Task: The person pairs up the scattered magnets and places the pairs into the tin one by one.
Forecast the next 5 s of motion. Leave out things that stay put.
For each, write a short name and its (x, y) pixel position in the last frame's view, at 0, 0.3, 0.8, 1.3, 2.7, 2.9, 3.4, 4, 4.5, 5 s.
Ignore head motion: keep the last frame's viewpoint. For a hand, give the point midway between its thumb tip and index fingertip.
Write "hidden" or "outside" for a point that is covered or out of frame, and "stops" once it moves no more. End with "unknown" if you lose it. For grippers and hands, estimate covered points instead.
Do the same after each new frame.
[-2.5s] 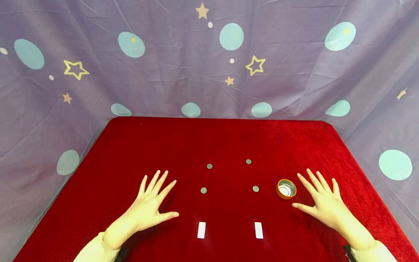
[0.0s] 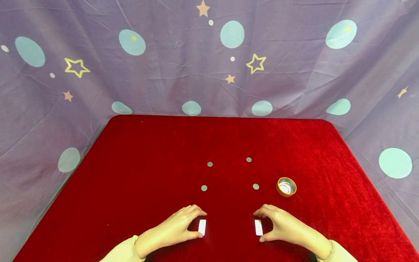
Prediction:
rectangular silver magnet: (202, 227) (202, 227) (202, 227) (202, 228) (213, 228) (216, 228) (220, 228) (225, 228) (229, 230) (230, 230)
rectangular silver magnet: (259, 227) (259, 227) (258, 227) (259, 227) (250, 228) (247, 228) (243, 227) (239, 227) (235, 228) (236, 230)
left hand: (201, 225) (200, 228) (199, 229) (197, 230) (209, 230) (211, 231) (215, 231) (219, 230) (222, 231) (224, 232)
right hand: (251, 228) (251, 230) (252, 230) (254, 229) (245, 229) (243, 229) (239, 228) (234, 229) stops

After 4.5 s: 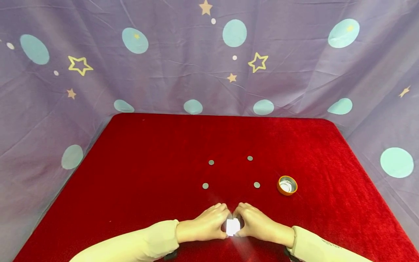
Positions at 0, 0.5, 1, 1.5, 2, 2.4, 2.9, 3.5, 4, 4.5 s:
rectangular silver magnet: (230, 227) (231, 228) (232, 229) (233, 231) (231, 225) (232, 214) (235, 204) (244, 194) (251, 190) (257, 189)
rectangular silver magnet: (236, 226) (237, 228) (238, 229) (240, 232) (238, 226) (239, 214) (242, 203) (250, 193) (258, 189) (263, 188)
left hand: (223, 229) (225, 229) (227, 229) (229, 229) (228, 222) (228, 210) (231, 200) (238, 191) (246, 187) (252, 187)
right hand: (230, 227) (232, 227) (237, 219) (250, 205) (265, 197) (277, 188) (283, 183) stops

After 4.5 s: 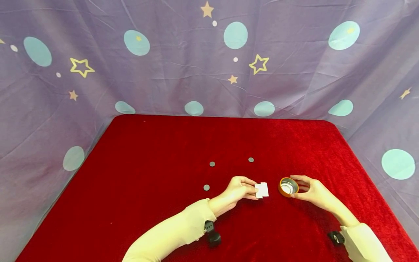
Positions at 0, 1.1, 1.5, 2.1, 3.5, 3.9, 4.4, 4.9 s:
rectangular silver magnet: (259, 191) (274, 187) (277, 187) (281, 185) (286, 185) stops
rectangular silver magnet: (264, 189) (279, 185) (283, 185) (285, 185) (289, 183) stops
left hand: (253, 188) (268, 184) (272, 184) (275, 182) (279, 183) stops

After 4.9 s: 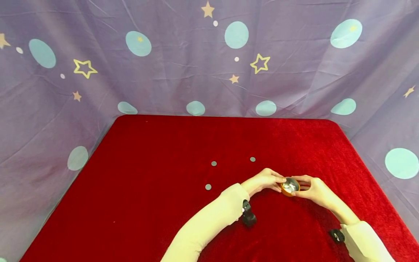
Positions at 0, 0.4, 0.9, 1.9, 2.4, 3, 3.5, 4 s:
left hand: (282, 181) (281, 181) (279, 182) (249, 179) (233, 180) (215, 183) (206, 185) (204, 187)
right hand: (286, 186) (287, 186) (287, 186) (276, 180) (264, 181) (257, 183) (253, 184) (253, 186)

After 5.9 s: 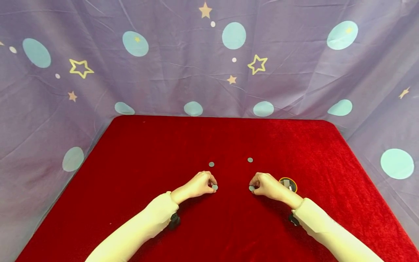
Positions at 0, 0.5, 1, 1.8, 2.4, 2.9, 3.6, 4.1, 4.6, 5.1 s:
round gray magnet: (215, 188) (220, 188) (224, 189) (228, 190) (229, 190) stops
round gray magnet: (251, 188) (247, 189) (241, 189) (236, 190) stops
left hand: (211, 188) (216, 189) (220, 190) (224, 191) (225, 192) (226, 191) (230, 190) stops
right hand: (247, 189) (243, 190) (238, 191) (232, 192) (231, 192) (232, 191) (254, 188) (272, 186) (281, 184) (286, 184)

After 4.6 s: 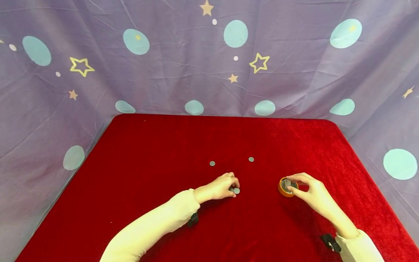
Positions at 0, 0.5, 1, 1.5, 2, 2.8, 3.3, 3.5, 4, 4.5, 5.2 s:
round gray magnet: (231, 189) (232, 190) (233, 189) (233, 189) (238, 189) (252, 185) (264, 183) (268, 183) (275, 181) (279, 182) (284, 182)
round gray magnet: (236, 191) (237, 192) (237, 192) (237, 193) (242, 191) (258, 187) (269, 185) (274, 185) (280, 184) (284, 183) (289, 185)
left hand: (233, 192) (232, 193) (232, 193) (232, 193) (236, 192) (253, 188) (264, 187) (268, 187) (275, 186) (279, 185) (284, 186)

